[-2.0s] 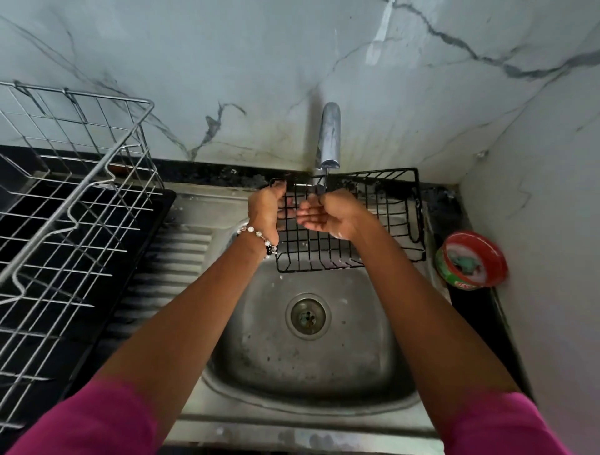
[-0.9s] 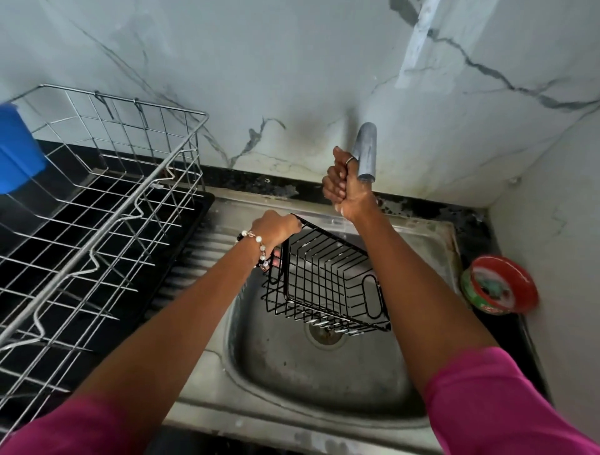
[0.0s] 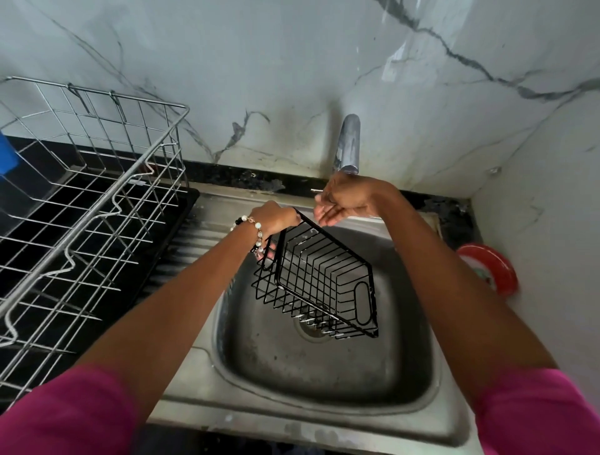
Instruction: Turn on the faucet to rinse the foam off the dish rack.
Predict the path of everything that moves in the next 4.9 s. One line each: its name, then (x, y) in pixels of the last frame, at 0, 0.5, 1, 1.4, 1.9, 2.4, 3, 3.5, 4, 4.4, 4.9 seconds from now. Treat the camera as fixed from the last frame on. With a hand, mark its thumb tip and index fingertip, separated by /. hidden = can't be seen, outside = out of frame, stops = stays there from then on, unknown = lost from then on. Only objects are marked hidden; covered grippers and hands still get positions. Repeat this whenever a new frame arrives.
black wire basket: (316, 280) (319, 283) (312, 281) (304, 279) (300, 276) (309, 268) (328, 267) (335, 261) (338, 261) (333, 261) (310, 252)
left hand: (298, 221)/(284, 221) (299, 229)/(286, 231) (300, 222)/(283, 223) (296, 219)/(277, 219) (289, 211)/(278, 218) (291, 208)/(272, 214) (300, 204)/(290, 214) (294, 196)/(293, 210) (291, 195)/(294, 214) (295, 194)/(299, 210) (287, 183)/(279, 196)
right hand: (316, 200)/(315, 215) (318, 201)/(317, 216) (318, 201)/(314, 216) (324, 210)/(323, 222) (319, 209)/(316, 221) (315, 207)/(312, 219) (315, 207)/(310, 218) (311, 204)/(302, 211) (310, 213)/(298, 216) (324, 221)/(318, 230) (316, 215)/(307, 220)

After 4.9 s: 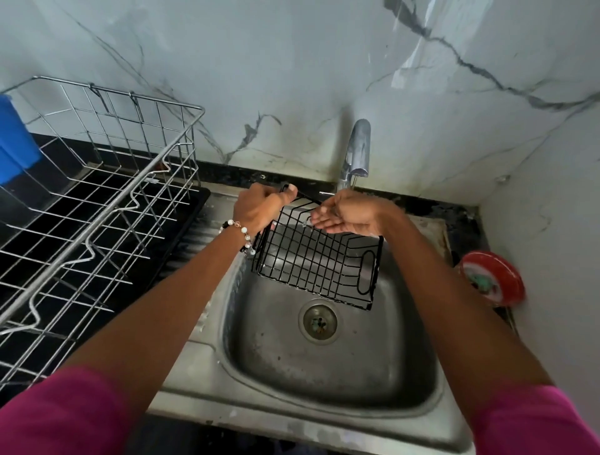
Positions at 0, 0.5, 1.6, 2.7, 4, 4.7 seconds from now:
black wire basket: (317, 253) (322, 239) (327, 228) (316, 222) (352, 232) (369, 225)
left hand: (298, 184)/(288, 198) (285, 177)/(286, 190) (287, 171)/(285, 172) (280, 162)/(279, 160) (296, 178)/(305, 173) (308, 181)/(316, 176)
right hand: (324, 216)/(315, 221) (327, 213)/(318, 218) (345, 209)/(336, 217) (347, 220)/(339, 229) (327, 221)/(319, 228) (334, 218)/(320, 220)

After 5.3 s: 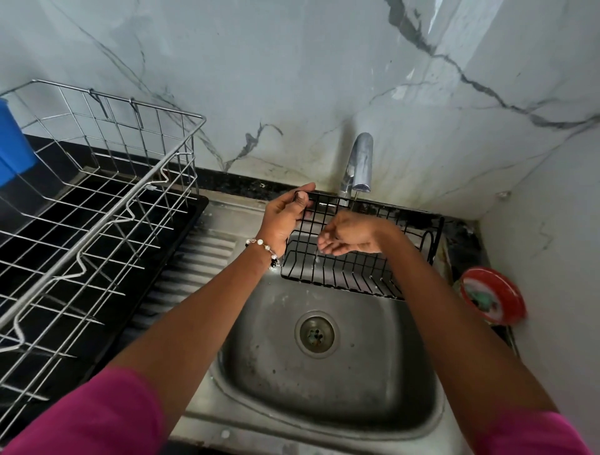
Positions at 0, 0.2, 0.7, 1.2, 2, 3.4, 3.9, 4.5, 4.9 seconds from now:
black wire basket: (359, 245) (354, 244) (337, 241) (338, 240) (336, 240) (316, 228) (319, 227) (330, 227) (338, 225)
left hand: (306, 194)/(312, 187) (304, 190)/(307, 183) (296, 187)/(298, 180) (298, 188)/(299, 179) (299, 189)/(300, 180) (295, 184)/(292, 168) (294, 183)/(291, 167) (291, 192)/(288, 162) (284, 208)/(284, 172)
right hand: (329, 238)/(323, 245) (332, 235)/(321, 240) (334, 240)/(329, 251) (334, 243)/(331, 248) (326, 242)/(316, 248) (326, 229)/(321, 239) (331, 232)/(325, 241) (328, 235)/(315, 240) (335, 265)/(342, 259)

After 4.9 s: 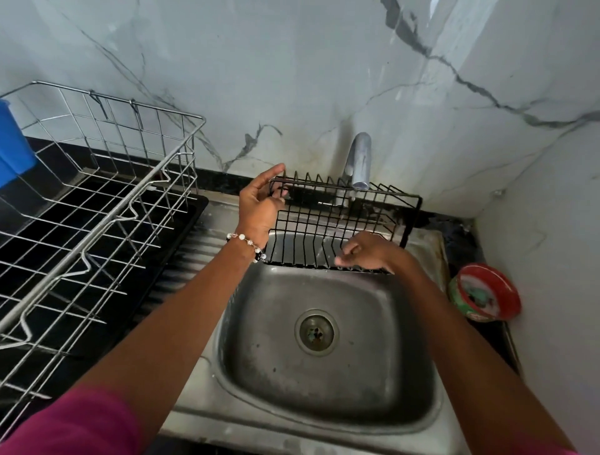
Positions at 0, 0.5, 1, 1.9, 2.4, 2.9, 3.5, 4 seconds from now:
black wire basket: (337, 223) (336, 220) (333, 213) (358, 228) (354, 225) (350, 225) (340, 218) (356, 220)
left hand: (284, 207)/(284, 172) (280, 225)/(265, 182) (289, 235)/(267, 204) (290, 232)/(296, 221) (297, 241)/(295, 221) (287, 239)/(289, 221) (274, 235)/(283, 222) (287, 235)/(294, 233)
right hand: (334, 263)/(341, 258) (355, 263)/(346, 232) (359, 259)/(359, 237) (324, 238)/(312, 245) (314, 225)/(304, 234) (317, 225)/(312, 233) (310, 212)/(308, 224) (338, 237)/(328, 247)

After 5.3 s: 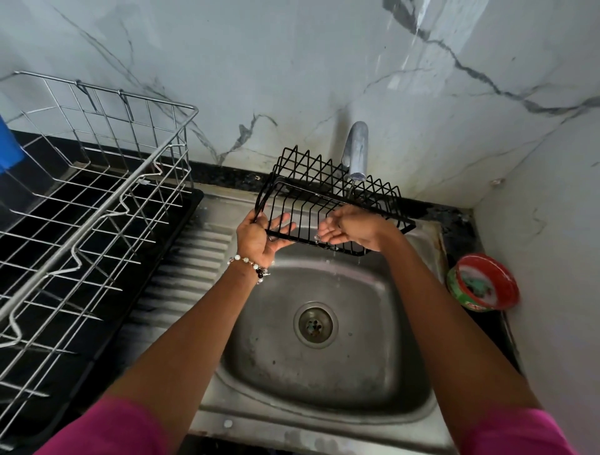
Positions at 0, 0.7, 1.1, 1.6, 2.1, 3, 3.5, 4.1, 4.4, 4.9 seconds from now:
black wire basket: (333, 203) (332, 200) (321, 199) (299, 192) (306, 197) (294, 208) (282, 196) (304, 209) (311, 219) (326, 258)
left hand: (261, 220)/(266, 220) (260, 219)/(268, 211) (257, 207)/(263, 194) (245, 193)/(239, 161) (250, 190)/(249, 152) (234, 199)/(220, 176) (219, 189)/(203, 156) (236, 223)/(231, 185) (243, 231)/(240, 192) (274, 270)/(265, 269)
right hand: (331, 224)/(323, 233) (336, 228)/(330, 236) (360, 241)/(353, 250) (326, 225)/(315, 232) (325, 238)/(317, 245) (354, 253)/(344, 249) (322, 245)/(322, 238) (349, 245)/(353, 235) (364, 247)/(355, 236) (384, 233)/(379, 225)

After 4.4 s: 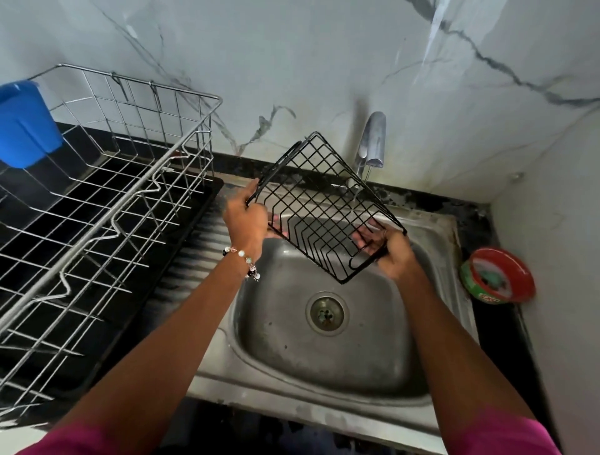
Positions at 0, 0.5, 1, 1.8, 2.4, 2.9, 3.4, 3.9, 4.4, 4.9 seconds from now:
black wire basket: (326, 206) (340, 246) (336, 254) (315, 258) (335, 269) (329, 273) (322, 267) (332, 262) (337, 260) (345, 258)
left hand: (262, 216)/(260, 178) (290, 254)/(281, 254) (395, 311)/(387, 280) (309, 195)/(326, 207) (336, 192)/(353, 210) (332, 196)/(347, 218) (296, 191)/(316, 208) (296, 189)/(317, 204) (297, 186)/(319, 201) (286, 182)/(311, 199)
right hand: (378, 237)/(369, 226) (398, 223)/(393, 214) (344, 208)/(377, 205) (362, 196)/(348, 192) (377, 192)/(356, 186) (372, 188)/(360, 192) (371, 189)/(357, 190) (373, 195)/(353, 193) (377, 198)/(370, 193) (345, 221)/(360, 191)

